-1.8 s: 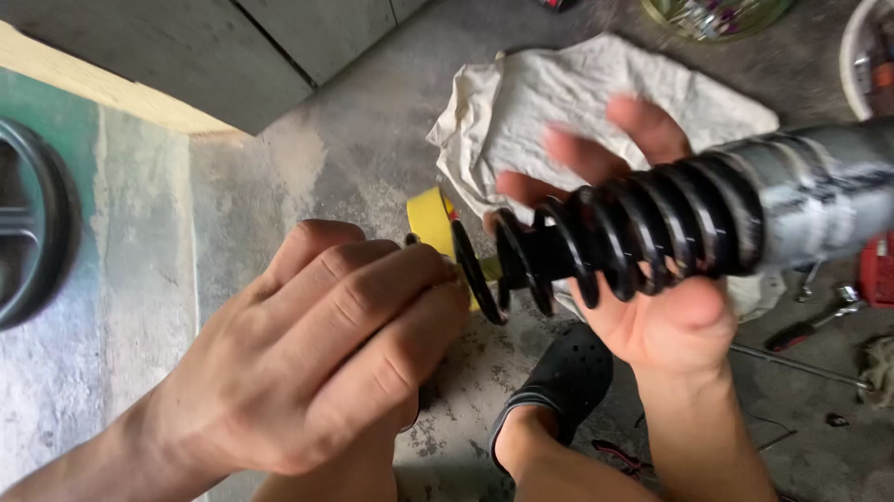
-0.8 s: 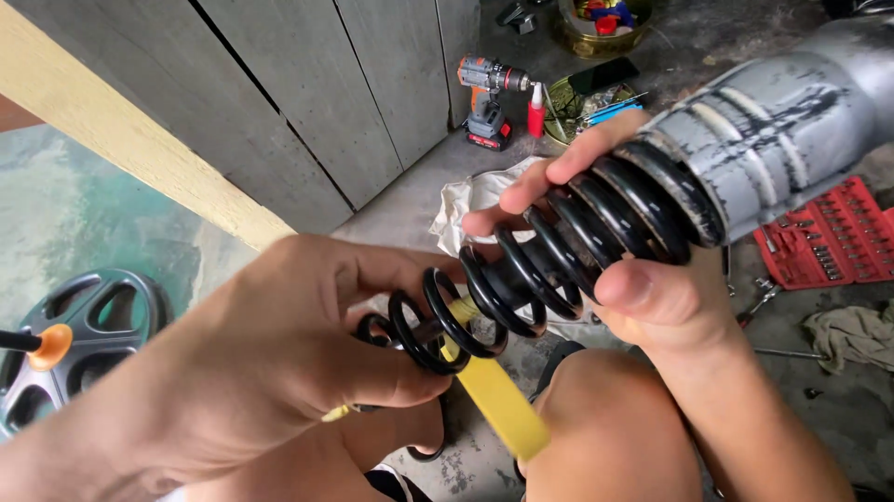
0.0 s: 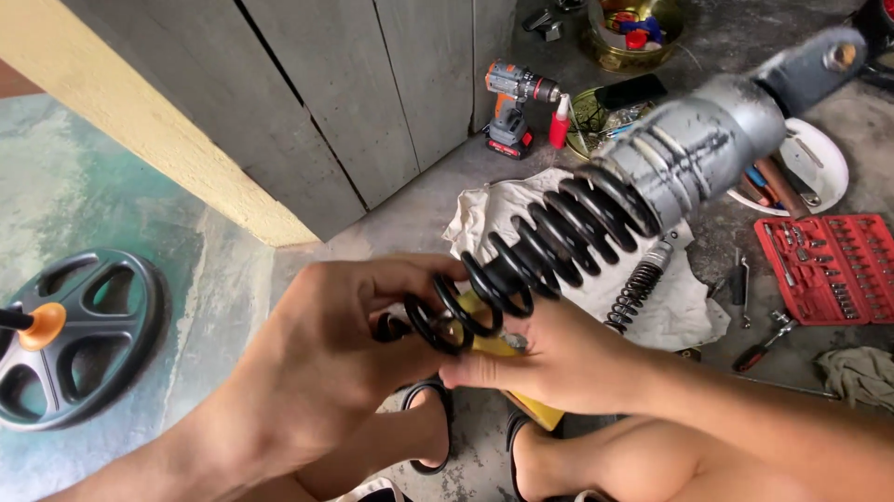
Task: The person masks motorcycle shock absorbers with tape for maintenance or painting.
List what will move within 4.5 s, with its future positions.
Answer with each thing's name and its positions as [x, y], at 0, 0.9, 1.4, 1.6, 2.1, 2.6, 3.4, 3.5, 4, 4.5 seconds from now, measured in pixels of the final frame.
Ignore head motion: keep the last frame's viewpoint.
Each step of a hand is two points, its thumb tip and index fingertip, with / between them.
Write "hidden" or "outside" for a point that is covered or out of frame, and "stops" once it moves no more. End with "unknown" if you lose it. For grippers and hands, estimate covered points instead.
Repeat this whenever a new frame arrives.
black-spring shock absorber with taped end: [594, 223] [571, 269] [551, 282] [551, 302] [585, 309] [584, 272] [501, 215] [493, 204] [499, 205] [519, 238]
yellow masking tape roll: [520, 390] [442, 408] [443, 423] [434, 405] [376, 311] [404, 312] [433, 312] [441, 307] [462, 335] [445, 342]
left hand: [454, 366]/[463, 340] [443, 349]/[454, 328] [428, 334]/[434, 320] [436, 342]/[443, 324] [465, 344]/[483, 298] [480, 303]/[488, 266] [436, 272]/[431, 270] [419, 259]/[422, 258] [418, 261]/[406, 258] [421, 291]/[419, 255]
right hand: [455, 393]/[449, 358] [455, 351]/[456, 347] [464, 352]/[456, 365] [478, 355]/[464, 360] [637, 297]/[607, 277] [588, 259]/[591, 239] [460, 304]/[452, 293] [445, 316]/[455, 294] [450, 348]/[470, 305] [447, 371]/[473, 320]

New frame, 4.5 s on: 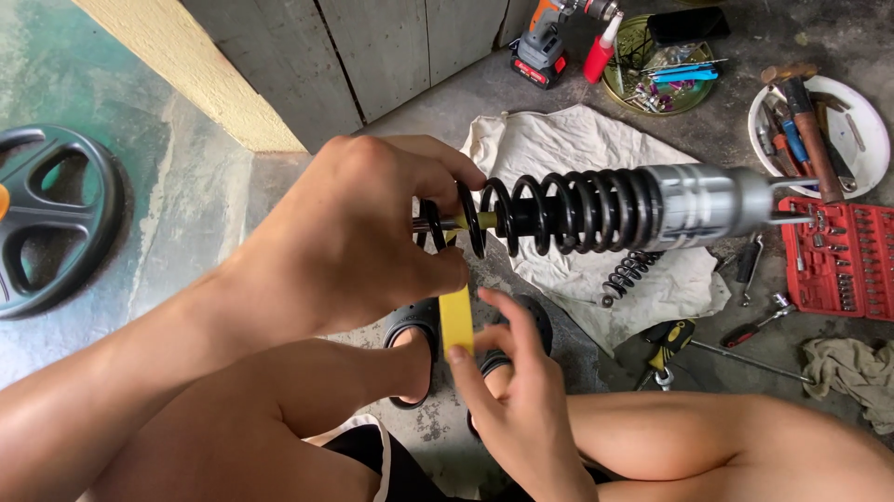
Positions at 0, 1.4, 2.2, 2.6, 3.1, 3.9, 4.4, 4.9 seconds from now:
black-spring shock absorber with taped end: [580, 212] [696, 246] [778, 166] [768, 168] [765, 378] [686, 417] [690, 459] [640, 439]
yellow masking tape roll: [457, 318] [472, 298] [462, 380] [471, 378] [553, 360] outside [556, 435] [523, 389]
left hand: [447, 269]/[444, 221] [517, 358]/[426, 292] [487, 419]/[450, 394] [430, 399]/[452, 429] [328, 381]/[384, 360] outside/[542, 498] unknown
right hand: [458, 353]/[488, 295] outside/[782, 225] outside outside outside/[885, 317] [789, 399]/[713, 375] outside/[702, 432] [710, 457]/[644, 397]

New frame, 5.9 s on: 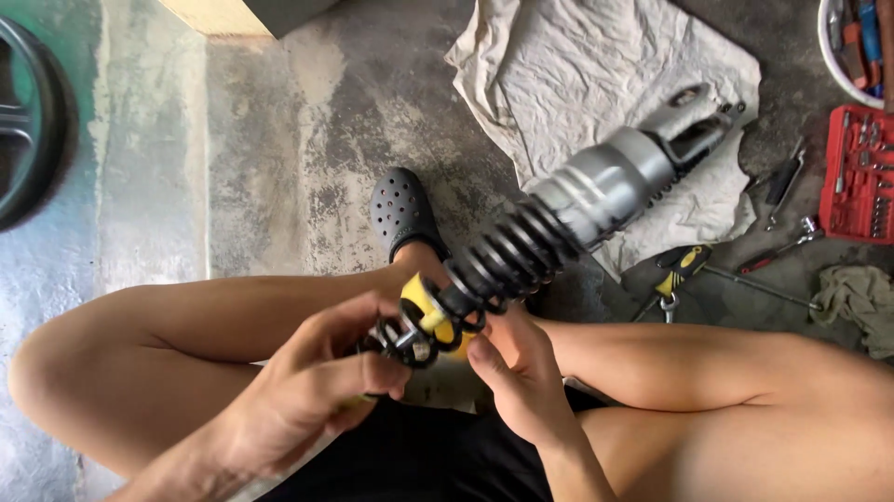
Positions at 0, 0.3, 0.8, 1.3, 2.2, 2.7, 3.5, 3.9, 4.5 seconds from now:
black-spring shock absorber with taped end: [517, 254] [620, 156] [782, 165] [717, 171] [724, 163] [776, 192] [774, 188] [735, 207] [774, 215]
yellow masking tape roll: [436, 314] [413, 196] [519, 223] [547, 210] [545, 199] [565, 212] [599, 209] [605, 169] [605, 173]
left hand: [397, 374]/[424, 336] [449, 229]/[447, 158] [586, 170]/[599, 128] [586, 164]/[595, 121] [589, 156]/[595, 86] [599, 179]/[639, 92] [614, 167]/[695, 103] [570, 213]/[590, 133] [587, 272]/[552, 253]
right hand: [459, 341]/[442, 307] [509, 227]/[494, 196] [613, 207]/[598, 150] [583, 194]/[570, 137] [593, 191]/[583, 144] [599, 207]/[597, 119] [657, 211]/[625, 206] [656, 192]/[652, 149] [678, 222]/[669, 155]

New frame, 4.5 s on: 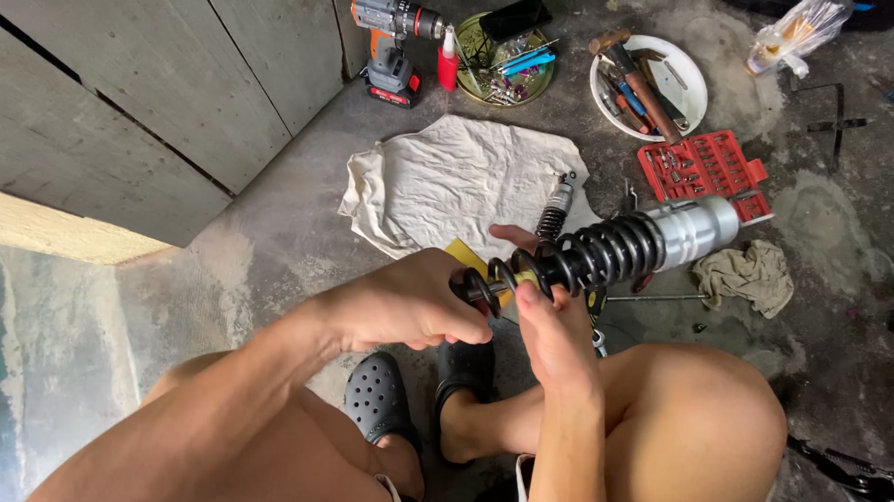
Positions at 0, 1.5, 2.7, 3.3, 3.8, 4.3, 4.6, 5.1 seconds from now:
black-spring shock absorber with taped end: [580, 261] [605, 237] [648, 246] [620, 182] [596, 183] [649, 328] [638, 357] [618, 421]
yellow masking tape roll: [472, 265] [487, 220] [492, 340] [475, 242] [474, 204] [489, 225] [528, 294] [483, 385]
left hand: [482, 341]/[454, 335] [456, 249]/[457, 238] [495, 331]/[474, 301] [479, 287]/[461, 261] [450, 245]/[438, 224] [444, 267]/[448, 247] [457, 278]/[475, 274] [489, 393]/[547, 333]
right hand: [526, 285]/[512, 238] [503, 290]/[498, 251] [496, 320]/[519, 258] [507, 267]/[490, 228] [487, 259]/[481, 234] [467, 371]/[520, 245] [770, 421]/[689, 329] [719, 416]/[690, 361]

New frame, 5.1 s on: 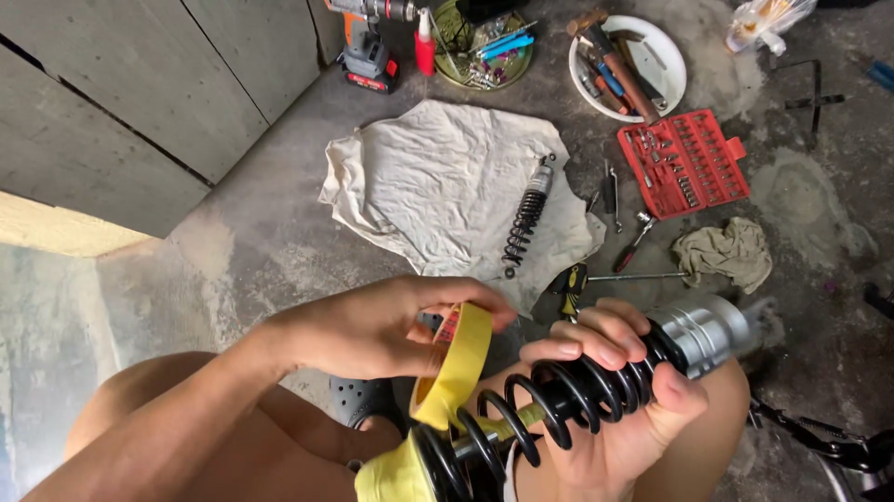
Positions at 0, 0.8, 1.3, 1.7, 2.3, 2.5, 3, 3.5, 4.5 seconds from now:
black-spring shock absorber with taped end: [580, 390] [602, 431] [607, 412] [572, 353] [562, 320] [568, 323] [572, 319] [589, 314] outside
yellow masking tape roll: [451, 363] [359, 403] [393, 379] [491, 435] [486, 433] [461, 472] [433, 465] [431, 461] outside
left hand: [457, 371]/[513, 311] [340, 483]/[367, 447] [365, 414]/[386, 380] [474, 441]/[503, 392] [518, 404]/[554, 396] [501, 408]/[502, 360] [504, 433]/[493, 424] [477, 404]/[474, 415] outside
right hand: [671, 379]/[646, 330] [707, 472]/[694, 428] [696, 420]/[673, 389] [607, 306]/[583, 290] [559, 327]/[539, 247] [551, 337]/[546, 253] [544, 333]/[558, 254] [561, 313]/[577, 265] outside/[541, 472]

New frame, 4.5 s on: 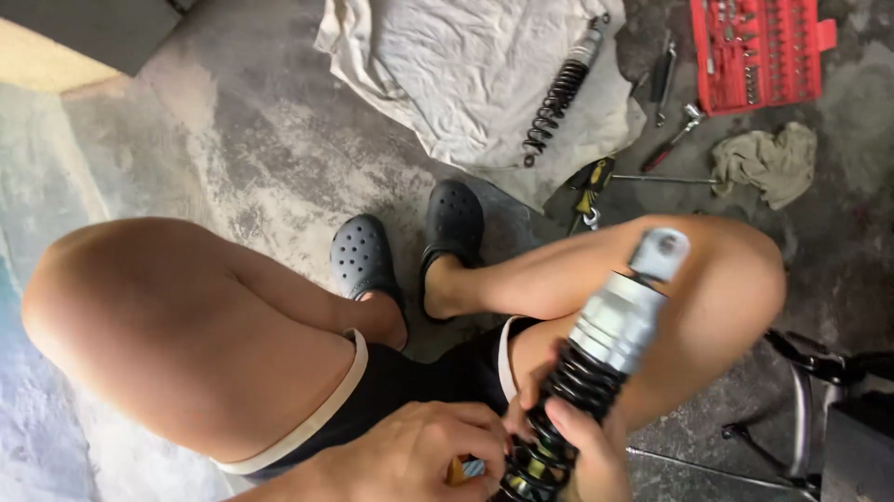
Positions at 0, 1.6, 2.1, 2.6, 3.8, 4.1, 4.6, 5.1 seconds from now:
black-spring shock absorber with taped end: [580, 390] hidden hidden [459, 481] [543, 490] [599, 496] [581, 419] [588, 357]
yellow masking tape roll: [468, 471] hidden hidden [393, 448] [392, 491] outside [437, 460] [399, 418]

